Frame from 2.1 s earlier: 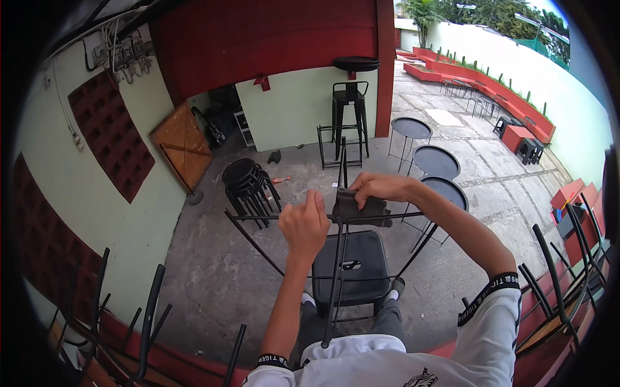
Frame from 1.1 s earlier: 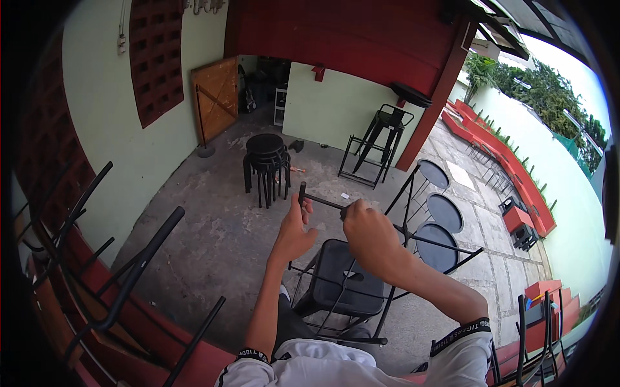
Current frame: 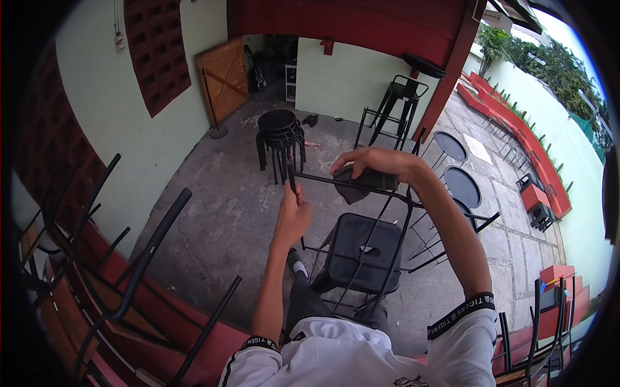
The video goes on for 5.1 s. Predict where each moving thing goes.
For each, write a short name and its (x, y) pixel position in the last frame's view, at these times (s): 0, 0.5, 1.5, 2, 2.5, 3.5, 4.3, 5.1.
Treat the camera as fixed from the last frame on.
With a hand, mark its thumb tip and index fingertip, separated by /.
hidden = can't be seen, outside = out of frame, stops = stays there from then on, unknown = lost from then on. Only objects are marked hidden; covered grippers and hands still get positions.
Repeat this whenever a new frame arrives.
black metal wire table frame: (389, 218) (385, 241) (366, 245) (366, 284) (398, 233) (378, 127) (312, 82) (280, 89)
dark gray cleaning cloth: (363, 183) (424, 191) (394, 269) (393, 247) (393, 247) hidden hidden hidden
left hand: (307, 206)/(304, 191) (306, 211)/(301, 199) (298, 202)/(290, 195) (305, 215)/(293, 211) (339, 189)/(333, 182) (296, 175)/(286, 169) (300, 92)/(306, 98) (263, 100)/(262, 103)
right hand: (355, 177)/(336, 171) (428, 183)/(407, 168) (401, 266)/(405, 258) (404, 331)/(398, 304) (434, 218)/(411, 211) (401, 103)/(394, 104) (317, 64)/(309, 70) (279, 73)/(273, 78)

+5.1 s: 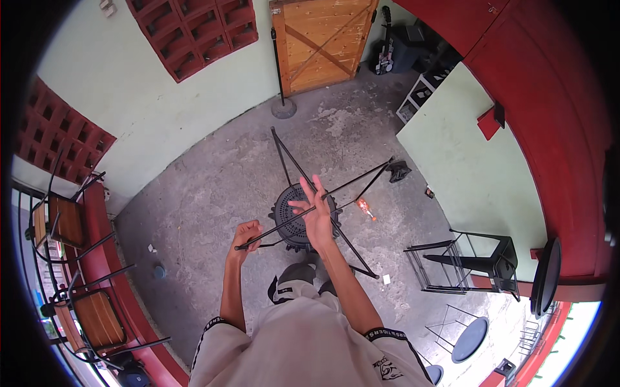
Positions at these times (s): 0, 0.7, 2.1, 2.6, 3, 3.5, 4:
round black tray tabletop: (548, 276) (548, 276) (548, 276) (550, 277) (553, 274) (573, 225) (490, 218)
left hand: (260, 226)/(252, 236) (220, 190)/(230, 193) (458, 248)/(454, 247) (455, 241)/(452, 242) (463, 247)/(460, 247) (462, 244)/(457, 243) (420, 251)/(397, 236)
right hand: (321, 191)/(314, 176) (328, 290)/(331, 284) (538, 288)/(543, 287) (533, 287)/(535, 290) (542, 289)/(544, 291) (569, 273)/(572, 275) (529, 231)/(532, 219)

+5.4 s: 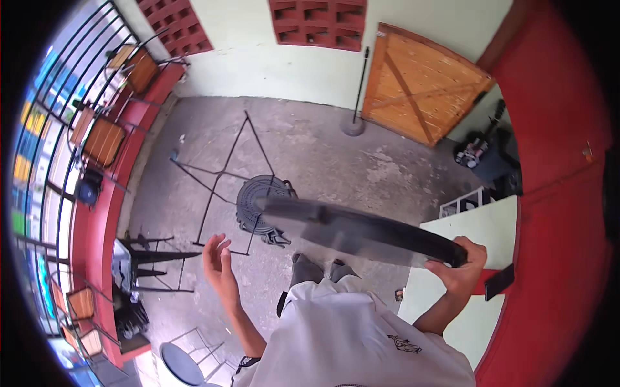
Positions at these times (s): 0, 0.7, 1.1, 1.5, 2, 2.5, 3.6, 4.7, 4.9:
round black tray tabletop: (360, 232) (346, 115) (292, 66) (236, 59) (194, 80) (191, 84) (196, 92) (212, 120) (229, 152)
left hand: (225, 251)/(217, 236) (236, 220)/(244, 230) (244, 231)/(252, 242) (245, 230)/(251, 239) (242, 234)/(249, 243) (237, 234)/(244, 244) (236, 229)/(243, 240) (236, 225)/(241, 239) (238, 223)/(240, 238)
right hand: (424, 264)/(441, 254) (439, 181)/(463, 149) (363, 77)/(386, 42) (274, 56)/(286, 22) (228, 73)/(233, 40) (224, 76)/(228, 46) (235, 88)/(238, 61) (265, 136)/(276, 127) (289, 166)/(285, 164)

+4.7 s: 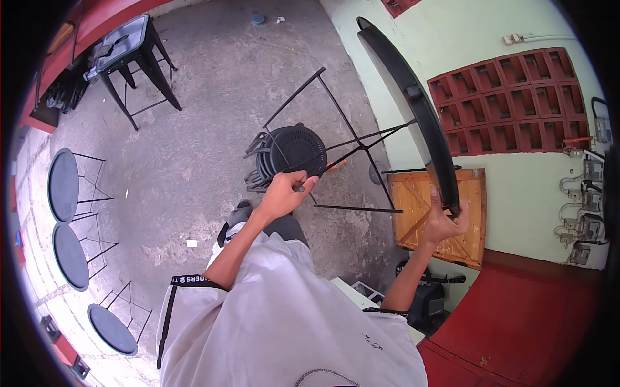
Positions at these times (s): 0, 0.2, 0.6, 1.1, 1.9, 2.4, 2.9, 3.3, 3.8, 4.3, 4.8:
black metal wire table frame: (339, 150) (331, 152) (304, 156) (297, 160) (295, 155) (294, 155) (291, 156) (291, 152) (287, 134) (296, 116) (295, 115)
round black tray tabletop: (415, 111) (381, 134) (365, 139) (363, 150) (366, 148) (368, 146) (366, 152) (358, 153) (353, 133) (354, 112) (357, 113)
left hand: (315, 180)/(298, 189) (319, 182)/(300, 190) (316, 193)/(306, 182) (313, 197)/(317, 186) (318, 195)/(314, 193) (319, 196)/(314, 194) (314, 204)/(311, 201) (303, 196)/(310, 196) (307, 101)/(311, 88) (332, 100)/(348, 87) (338, 97)/(349, 89)
right hand: (436, 190)/(446, 197) (411, 213)/(418, 214) (385, 219)/(389, 219) (381, 226)/(385, 227) (383, 227)/(386, 227) (379, 231)/(386, 227) (401, 232)/(409, 216) (381, 183)/(384, 167) (357, 142)/(356, 125) (300, 141)/(332, 116) (312, 155)/(333, 120)

